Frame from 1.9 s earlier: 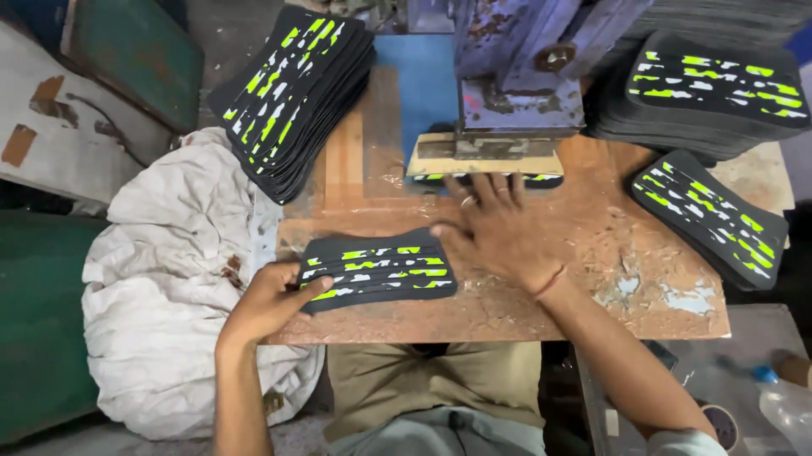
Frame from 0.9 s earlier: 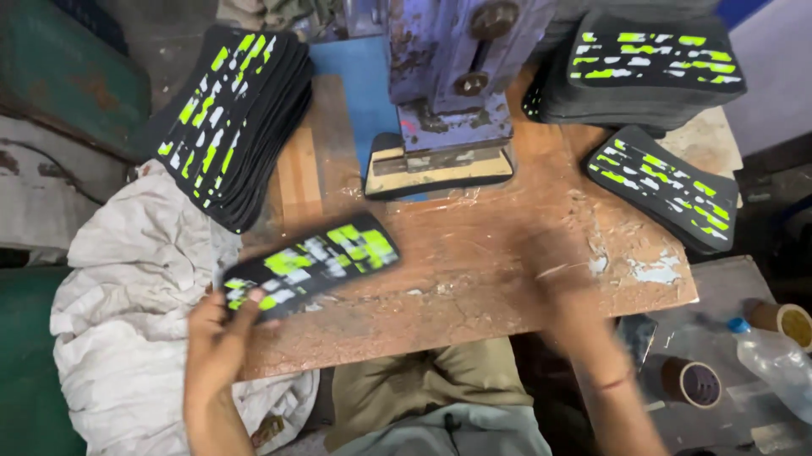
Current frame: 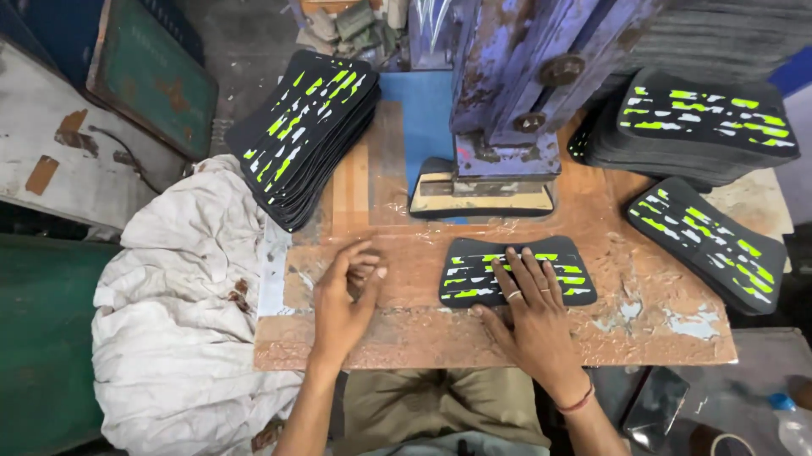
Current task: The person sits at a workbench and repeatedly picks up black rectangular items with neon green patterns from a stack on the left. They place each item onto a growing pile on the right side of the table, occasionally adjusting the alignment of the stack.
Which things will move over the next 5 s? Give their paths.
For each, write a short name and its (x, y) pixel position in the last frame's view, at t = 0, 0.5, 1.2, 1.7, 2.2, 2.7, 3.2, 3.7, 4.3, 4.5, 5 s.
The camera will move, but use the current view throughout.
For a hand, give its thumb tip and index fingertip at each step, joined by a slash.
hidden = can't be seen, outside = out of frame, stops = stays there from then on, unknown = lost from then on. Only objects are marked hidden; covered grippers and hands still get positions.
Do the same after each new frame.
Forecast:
black pad with neon green pattern: (482, 212) (485, 206) (381, 292) (388, 296) (353, 261) (302, 121) stops
black pad with neon green pattern: (518, 274) (516, 275) (479, 207) (487, 215) (487, 215) (487, 215) (487, 215) (488, 208) (380, 303) (385, 306) (381, 312)
black pad with neon green pattern: (708, 242) (708, 242) (708, 242) (708, 242) (708, 242) (544, 292) (527, 274) (526, 277) (482, 209) stops
left hand: (383, 272)/(370, 245) (427, 212)/(411, 171) (338, 309)/(338, 311) (344, 313)/(343, 310) (293, 289)/(279, 293) (324, 235)/(310, 219) (385, 262)/(367, 226) (431, 212)/(424, 181) (332, 308)/(324, 315) (338, 314)/(334, 316) (336, 320)/(336, 321)
right hand: (477, 310)/(497, 260) (477, 315)/(497, 266) (419, 266)/(436, 213) (455, 318)/(463, 266) (539, 321)/(551, 274) (513, 326)/(525, 284) (492, 310)/(507, 269) (481, 335)/(493, 286) (430, 263)/(445, 207) (420, 265)/(436, 213) (461, 337)/(469, 285)

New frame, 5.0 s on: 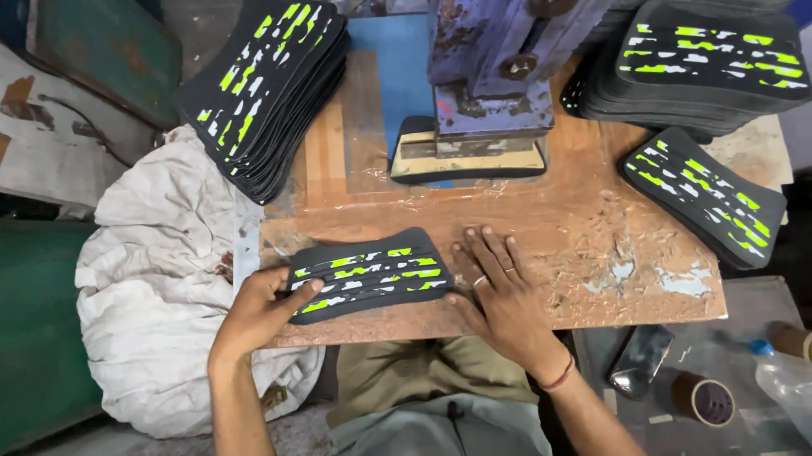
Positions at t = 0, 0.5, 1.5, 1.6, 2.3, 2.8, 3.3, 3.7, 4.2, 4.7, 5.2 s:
black pad with neon green pattern: (367, 276) (237, 55) (257, 68) (257, 68) (257, 68) (257, 68) (257, 68) hidden hidden hidden hidden
black pad with neon green pattern: (468, 174) (468, 174) (468, 174) (468, 174) (346, 268) (365, 267) (364, 264) (231, 67) (261, 61) stops
black pad with neon green pattern: (703, 195) (693, 189) (518, 229) (518, 228) (529, 173) (469, 169) stops
black pad with neon green pattern: hidden hidden (705, 193) (705, 193) (705, 193) (705, 193) (705, 193) (709, 194) (519, 235) stops
left hand: (320, 286)/(321, 287) (199, 103)/(190, 79) (385, 189)/(347, 144) (407, 178)/(364, 128) (301, 300)/(305, 286) (323, 281)/(325, 274) (312, 287)/(314, 284) (198, 110)/(184, 87) (373, 248)/(364, 217) (383, 206)/(357, 162) (411, 195)/(407, 157)
right hand: (450, 299)/(457, 245) (636, 198)/(682, 172) (473, 273)/(480, 236) (473, 275)/(480, 237) (460, 232)/(495, 172) (419, 246)/(430, 187) (455, 292)/(460, 243) (651, 208)/(716, 173) (477, 279)/(489, 236) (480, 274)/(490, 232) (475, 296)/(487, 245)

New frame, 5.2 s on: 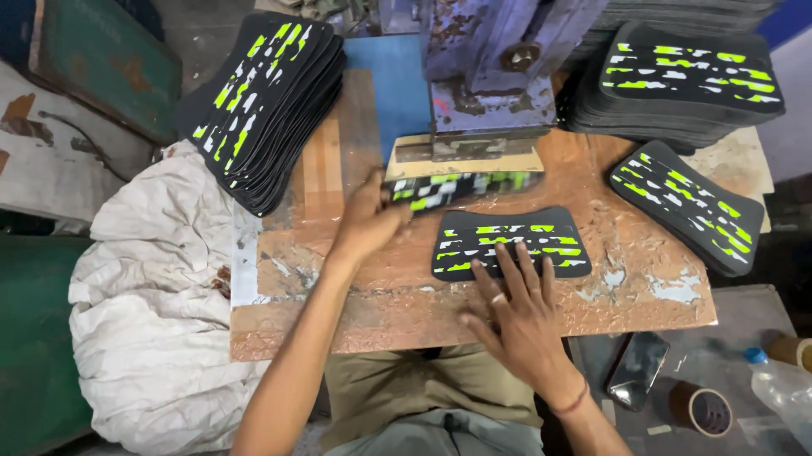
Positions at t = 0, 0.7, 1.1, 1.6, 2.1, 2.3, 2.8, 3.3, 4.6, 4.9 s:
black pad with neon green pattern: (462, 189) (369, 273) (369, 275) (276, 136) (257, 98) stops
black pad with neon green pattern: (510, 246) (465, 180) (461, 189) (461, 189) (461, 189) (461, 189) (461, 189) (468, 181) (366, 284) (367, 279)
black pad with neon green pattern: (686, 205) (686, 205) (686, 205) (686, 205) (677, 214) (583, 246) (512, 253) (512, 253) (462, 187) (464, 184)
left hand: (404, 213)/(400, 175) (323, 290)/(322, 295) (319, 292)/(323, 286) (229, 177)/(224, 168) (327, 255)/(319, 228) (349, 260)/(339, 232) (401, 196)/(368, 152) (403, 190)/(399, 200) (323, 282)/(323, 282) (323, 284)/(322, 288)
right hand: (467, 312)/(479, 261) (408, 243)/(420, 187) (449, 306)/(453, 254) (456, 306)/(458, 262) (631, 226)/(682, 189) (566, 263)/(563, 233) (469, 294)/(486, 248) (470, 293)/(483, 252) (407, 268)/(415, 209) (405, 247)/(417, 192)

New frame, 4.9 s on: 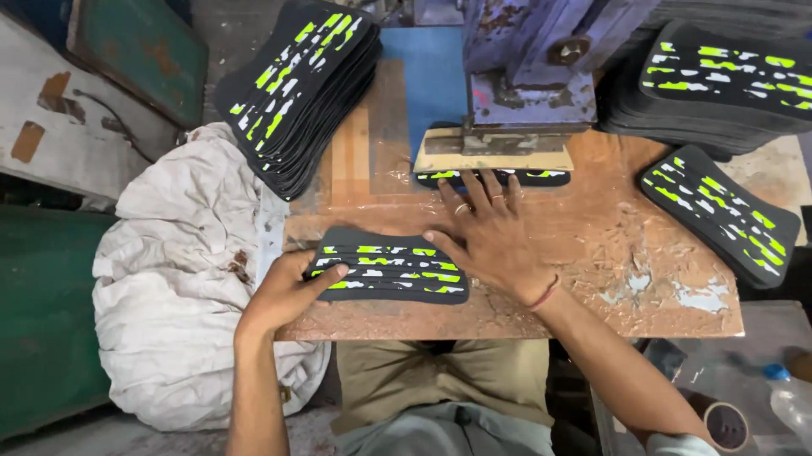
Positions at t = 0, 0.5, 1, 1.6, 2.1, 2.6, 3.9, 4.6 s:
black pad with neon green pattern: (388, 267) (387, 268) (296, 163) (297, 83) stops
black pad with neon green pattern: (494, 176) (489, 182) (489, 182) (489, 182) (489, 182) (489, 177) (386, 272) (358, 227)
black pad with neon green pattern: (719, 214) (719, 214) (719, 214) (524, 246) (527, 244) (528, 241) (491, 179) (493, 180)
left hand: (345, 270)/(343, 274) (344, 274)/(342, 271) (256, 204)/(248, 191) (378, 245)/(371, 214) (400, 204)/(370, 164) (431, 201)/(430, 162) (345, 283)/(347, 286) (315, 245)/(315, 238)
right hand: (429, 237)/(444, 183) (467, 295)/(476, 242) (613, 254)/(635, 219) (482, 285)/(500, 237) (486, 282)/(504, 235) (475, 314)/(490, 260) (430, 227)/(438, 183) (481, 295)/(485, 254)

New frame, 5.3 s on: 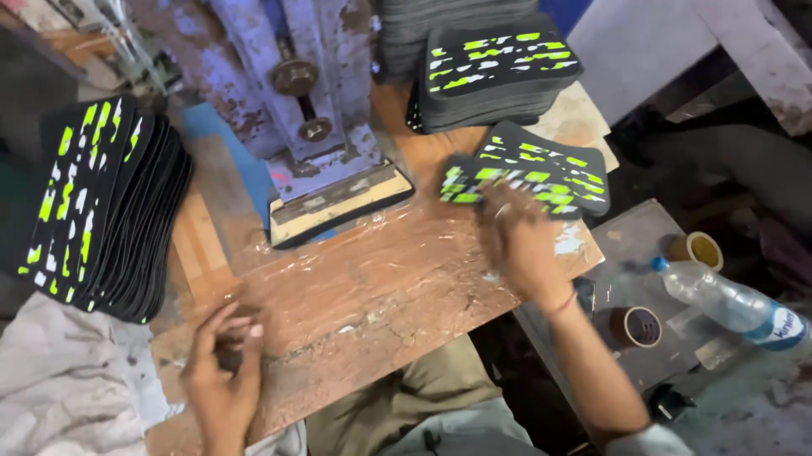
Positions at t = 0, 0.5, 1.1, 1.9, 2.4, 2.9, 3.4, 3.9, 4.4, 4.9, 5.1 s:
black pad with neon green pattern: (345, 217) (345, 217) (343, 229) (281, 355) (280, 345) (54, 200) (76, 210) stops
black pad with neon green pattern: (510, 189) (418, 256) (414, 261) (355, 223) (353, 220) (353, 220) (353, 220) (353, 220) (267, 341) (286, 341) (273, 342)
black pad with neon green pattern: (548, 162) (548, 162) (548, 162) (548, 162) (548, 162) (542, 177) (408, 265) (408, 268) (436, 223) (359, 220) (352, 221)
left hand: (254, 333)/(230, 308) (267, 280)/(229, 246) (298, 271)/(287, 232) (248, 381)/(251, 361) (238, 376)/(243, 367) (43, 241)/outside (269, 314)/(249, 290) (298, 246)/(257, 210) (218, 409)/(219, 376) (249, 373)/(251, 376) (240, 376)/(242, 366)
right hand: (485, 218)/(484, 194) (394, 311)/(390, 269) (386, 350)/(382, 290) (325, 306)/(316, 248) (377, 339)/(365, 291) (516, 196)/(533, 158) (384, 307)/(383, 267) (384, 311)/(383, 272) (397, 302)/(403, 239) (314, 293)/(309, 239) (351, 331)/(336, 274)

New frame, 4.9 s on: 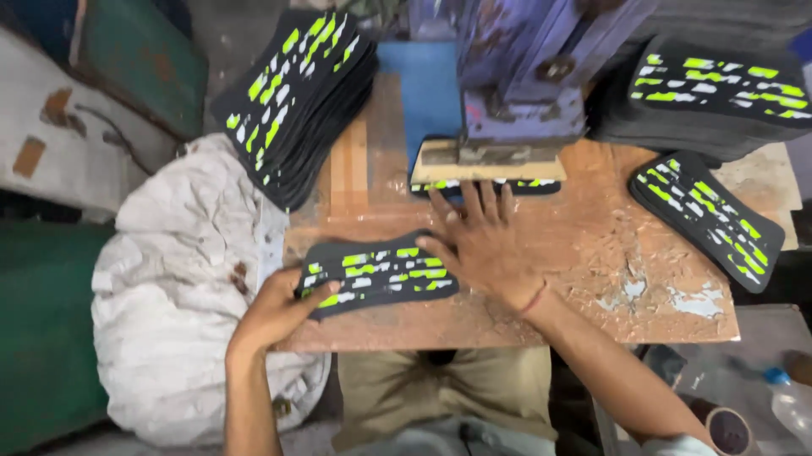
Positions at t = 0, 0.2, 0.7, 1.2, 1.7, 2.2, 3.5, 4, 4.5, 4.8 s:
black pad with neon green pattern: (378, 272) (370, 268) (366, 264) (272, 80) (272, 80) (272, 80) (272, 80) (272, 80) hidden hidden
black pad with neon green pattern: (487, 186) (479, 185) (479, 185) (479, 185) (479, 185) (485, 177) (370, 273) (330, 207) (236, 74) (236, 74)
black pad with neon green pattern: (707, 219) (707, 219) (707, 219) (555, 272) (537, 237) (538, 236) (474, 182) stops
black pad with neon green pattern: hidden hidden hidden (700, 210) (700, 210) (700, 210) (700, 210) (618, 217) (557, 222) (528, 225)
left hand: (336, 288)/(333, 292) (331, 287)/(331, 280) (321, 282)/(324, 273) (221, 154)/(154, 122) (384, 237)/(362, 201) (428, 182)/(417, 145) (329, 283)/(329, 281) (304, 214)/(296, 193) (248, 126)/(183, 92) (361, 229)/(351, 209)
right hand: (423, 239)/(435, 186) (445, 286)/(451, 228) (478, 309)/(486, 259) (504, 300)/(525, 261) (485, 282)/(494, 244) (485, 285)/(494, 245) (456, 298)/(461, 247) (503, 263)/(504, 233) (555, 187)/(553, 172) (513, 251)/(505, 245)

